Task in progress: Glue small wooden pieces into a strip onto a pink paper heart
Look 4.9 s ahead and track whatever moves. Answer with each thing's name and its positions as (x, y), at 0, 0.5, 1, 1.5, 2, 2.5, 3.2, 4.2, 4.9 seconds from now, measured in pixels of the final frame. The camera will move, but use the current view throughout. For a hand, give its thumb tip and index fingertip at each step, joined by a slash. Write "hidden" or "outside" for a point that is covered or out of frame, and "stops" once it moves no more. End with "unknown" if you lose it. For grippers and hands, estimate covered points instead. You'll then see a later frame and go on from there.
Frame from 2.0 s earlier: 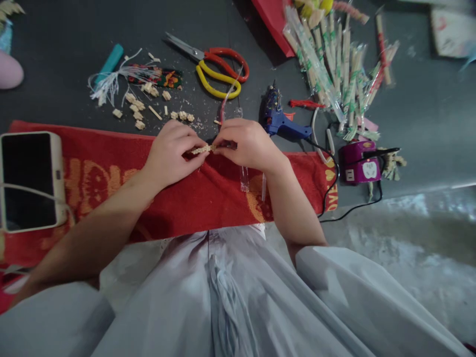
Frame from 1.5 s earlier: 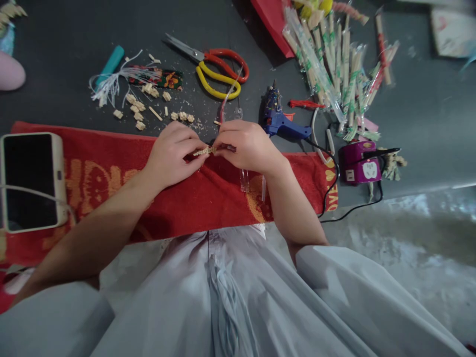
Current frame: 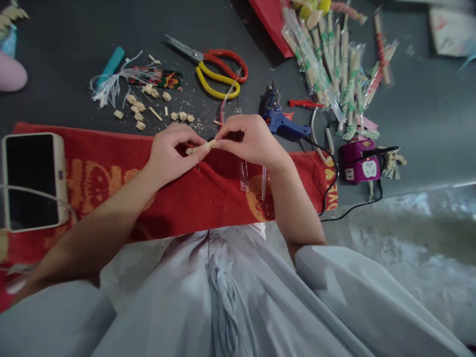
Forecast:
strip of glued wooden pieces: (201, 148) (203, 153) (207, 157) (207, 157) (206, 155) (202, 151) (197, 145) stops
left hand: (209, 146)/(204, 149) (210, 152)/(207, 153) (211, 157)/(210, 158) (211, 158)/(209, 157) (207, 157)/(204, 158) (207, 152)/(207, 149) (205, 145)/(202, 147) (203, 146)/(198, 148) (202, 146)/(198, 147)
right hand: (208, 142)/(211, 146) (214, 149)/(214, 152) (224, 155)/(218, 157) (224, 154)/(217, 158) (225, 151)/(218, 155) (220, 147)/(213, 150) (218, 140)/(207, 141) (206, 148)/(204, 145) (214, 143)/(203, 140)

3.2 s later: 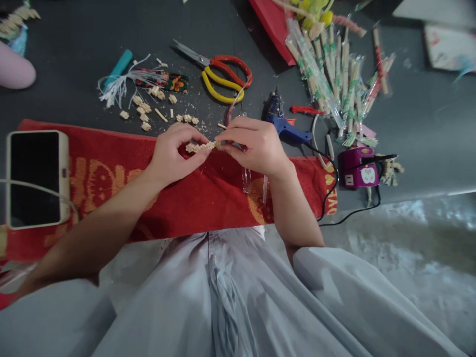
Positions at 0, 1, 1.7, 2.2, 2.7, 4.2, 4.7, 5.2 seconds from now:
strip of glued wooden pieces: (202, 147) (201, 149) (202, 150) (203, 146) (204, 148) (214, 151) stops
left hand: (209, 147)/(206, 149) (208, 148)/(202, 150) (206, 148)/(202, 149) (208, 148)/(205, 145) (207, 149)/(206, 148) (202, 153)/(201, 152) (204, 155)/(202, 155) (206, 156)/(204, 157)
right hand: (222, 142)/(211, 143) (211, 150)/(208, 146) (218, 145)/(207, 142) (214, 146)/(210, 142) (212, 148)/(209, 148) (234, 149)/(224, 148) (233, 147)/(225, 148) (235, 145)/(225, 146)

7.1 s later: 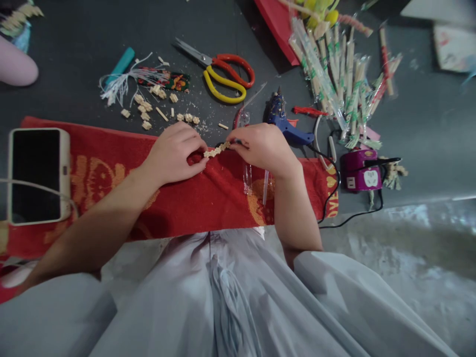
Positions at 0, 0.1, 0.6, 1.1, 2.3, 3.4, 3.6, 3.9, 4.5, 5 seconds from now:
strip of glued wooden pieces: (216, 150) (216, 150) (217, 150) (217, 150) (217, 151) (213, 136) (211, 132) (209, 131) (206, 128) (202, 126)
left hand: (206, 156)/(204, 155) (205, 156)/(204, 155) (206, 156)/(204, 155) (206, 157)/(203, 156) (206, 157)/(204, 158) (196, 140)/(196, 133) (195, 139)/(194, 128) (195, 136)/(192, 120) (191, 133)/(185, 113) (183, 127)/(181, 107)
right hand: (235, 143)/(226, 144) (234, 143)/(226, 144) (235, 143)/(226, 144) (234, 158)/(221, 163) (245, 150)/(237, 152) (215, 141)/(212, 130) (216, 139)/(210, 126) stops

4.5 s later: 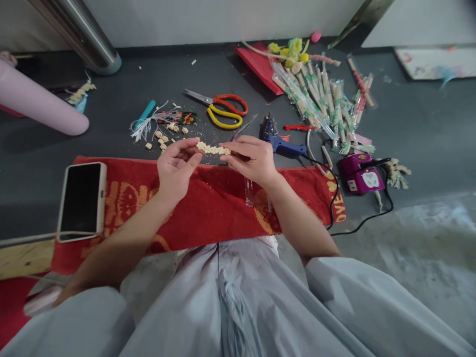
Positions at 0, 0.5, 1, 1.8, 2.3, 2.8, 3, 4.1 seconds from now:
left hand: (202, 155)/(196, 140) (196, 151)/(194, 137) (196, 153)/(197, 135) (201, 153)/(198, 142) (211, 159)/(202, 154) (210, 160)/(202, 154) (210, 161)/(201, 154) (211, 164)/(210, 157)
right hand: (218, 158)/(216, 148) (220, 158)/(213, 149) (217, 162)/(211, 154) (228, 148)/(216, 140) (231, 146)/(217, 137) (229, 148)/(216, 139) (228, 149)/(216, 141) (222, 156)/(213, 152)

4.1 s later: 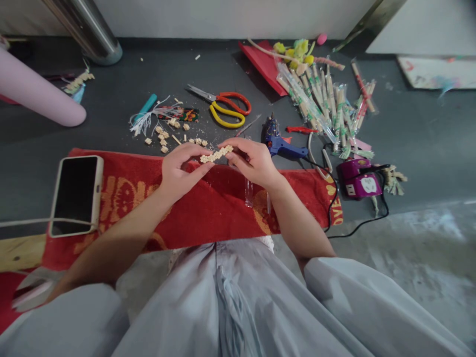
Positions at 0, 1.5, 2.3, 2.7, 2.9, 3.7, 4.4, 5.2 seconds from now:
left hand: (212, 162)/(211, 156) (212, 157)/(211, 151) (214, 161)/(212, 150) (213, 162)/(208, 147) (212, 161)/(207, 146) (212, 158)/(204, 146) (214, 160)/(212, 155) (198, 140)/(190, 147)
right hand: (224, 154)/(214, 150) (242, 135)/(235, 142) (219, 155)/(217, 146) (219, 154)/(220, 150) (219, 154)/(221, 151) (219, 153)/(223, 151) (216, 161)/(217, 155) (222, 156)/(225, 151)

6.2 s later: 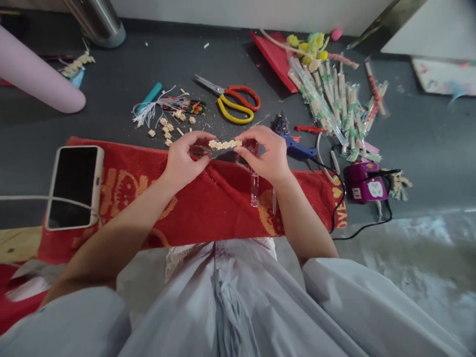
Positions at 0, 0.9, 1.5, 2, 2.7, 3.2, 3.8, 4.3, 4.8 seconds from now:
strip of glued wooden pieces: (225, 145) (225, 157) stops
left hand: (213, 155)/(212, 140) (217, 162)/(215, 161) (216, 165)/(215, 165) stops
right hand: (232, 148)/(232, 144) (237, 151)/(230, 150) (236, 155)/(230, 156) (241, 174)/(225, 174) (245, 174)/(223, 165) (250, 168)/(231, 157) (251, 167)/(235, 160) (252, 162)/(243, 164) (253, 158)/(248, 163)

